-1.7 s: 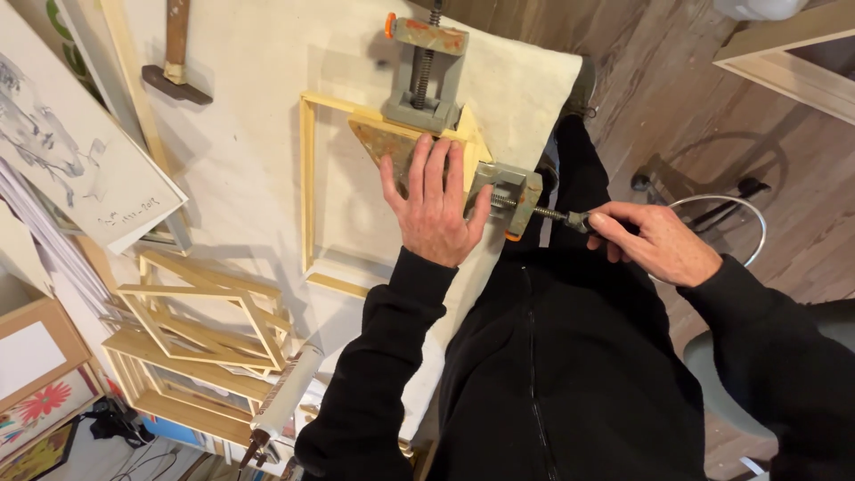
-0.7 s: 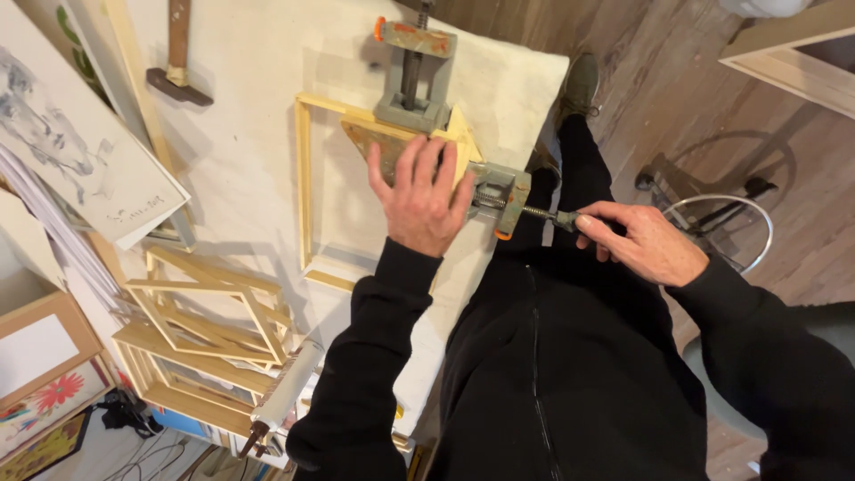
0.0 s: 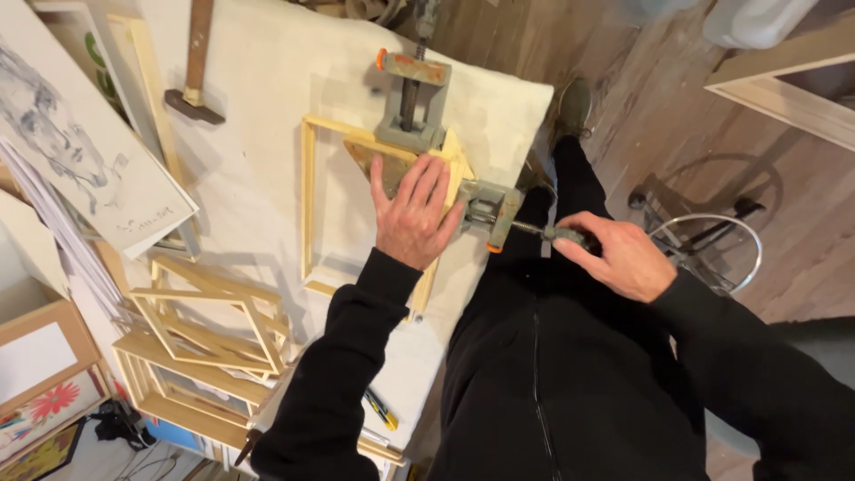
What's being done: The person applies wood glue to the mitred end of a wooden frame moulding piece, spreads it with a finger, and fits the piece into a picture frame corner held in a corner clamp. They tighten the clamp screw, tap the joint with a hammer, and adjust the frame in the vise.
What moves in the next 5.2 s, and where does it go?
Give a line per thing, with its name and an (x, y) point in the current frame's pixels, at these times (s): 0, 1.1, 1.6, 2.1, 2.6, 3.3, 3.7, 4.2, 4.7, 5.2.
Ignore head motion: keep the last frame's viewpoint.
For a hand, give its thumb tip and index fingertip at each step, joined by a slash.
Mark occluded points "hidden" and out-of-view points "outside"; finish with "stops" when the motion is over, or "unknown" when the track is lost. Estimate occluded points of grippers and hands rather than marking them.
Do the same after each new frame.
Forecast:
black clamp screw handle: (569, 237) (568, 234) (567, 238) (555, 236) (561, 240) (550, 242) (548, 242) (556, 241) (556, 239) (535, 239)
left hand: (458, 198)/(444, 166) (447, 207)/(446, 156) (447, 210)/(444, 155) (445, 211)/(443, 160) (445, 210)/(441, 158) (442, 212)/(440, 160) (455, 180)/(447, 139) (457, 176)/(447, 157) (416, 195)/(410, 203) (474, 289)/(476, 282)
right hand: (561, 245)/(564, 230) (555, 249)/(565, 222) (554, 251)/(566, 223) (547, 251)/(561, 227) (551, 251)/(564, 238) (540, 256)/(563, 256) (535, 252)/(552, 254) (538, 252)/(554, 254) (538, 250)/(558, 247) (525, 239)/(545, 215)

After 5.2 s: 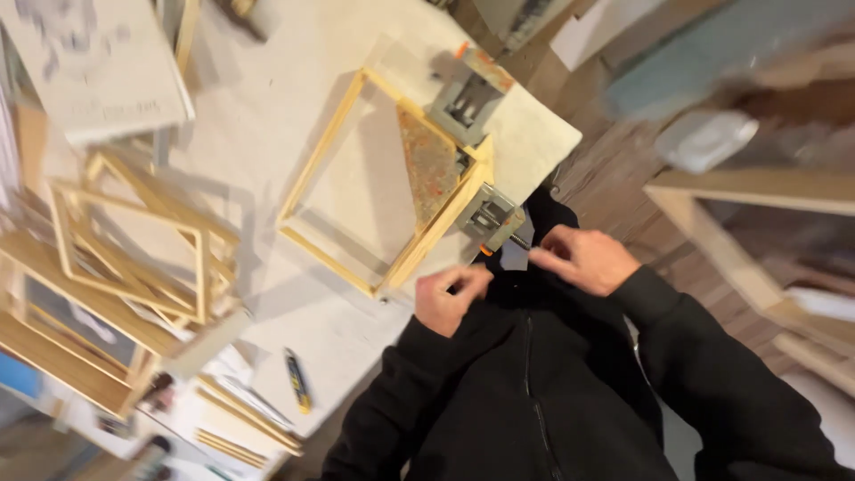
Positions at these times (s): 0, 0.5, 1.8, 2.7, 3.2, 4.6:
black clamp screw handle: (548, 258) (496, 292) (496, 292) (496, 292) (496, 292) hidden
small round metal piece: (385, 301) (385, 301) (452, 384) (393, 296) (374, 267) (359, 279)
tiny metal nail: hidden hidden (466, 366) (498, 291) hidden hidden
left hand: (479, 271)/(478, 267) (377, 285)/(361, 274) (467, 372)/(474, 359) (406, 268)/(407, 265) (388, 252)/(378, 248) (517, 150)/(511, 152)
right hand: (533, 254)/(550, 245) (556, 225)/(557, 213) (479, 371)/(458, 368) (507, 298)/(503, 289) (592, 136)/(585, 131) unknown

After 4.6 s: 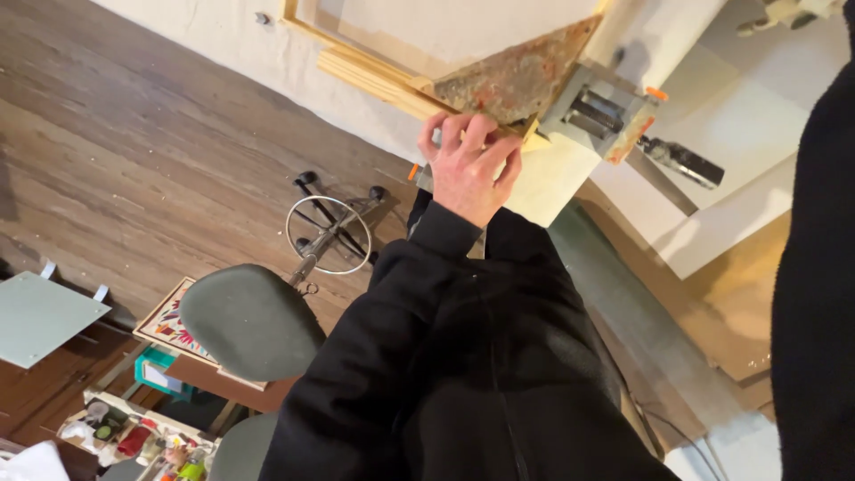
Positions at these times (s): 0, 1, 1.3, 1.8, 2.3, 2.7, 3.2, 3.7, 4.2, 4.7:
wooden-handled hammer: hidden (573, 231) (560, 228) (576, 238) (624, 266) (567, 229) (585, 203) (585, 209) (558, 188) (619, 211)
left hand: (515, 149)/(513, 147) (527, 156)/(519, 153) (526, 157)/(520, 148) (529, 153)/(522, 150) (527, 148)/(525, 72) (520, 129)/(530, 41) (514, 127)/(526, 47) (513, 127)/(525, 48) (510, 120)/(522, 41) (513, 118)/(523, 38)

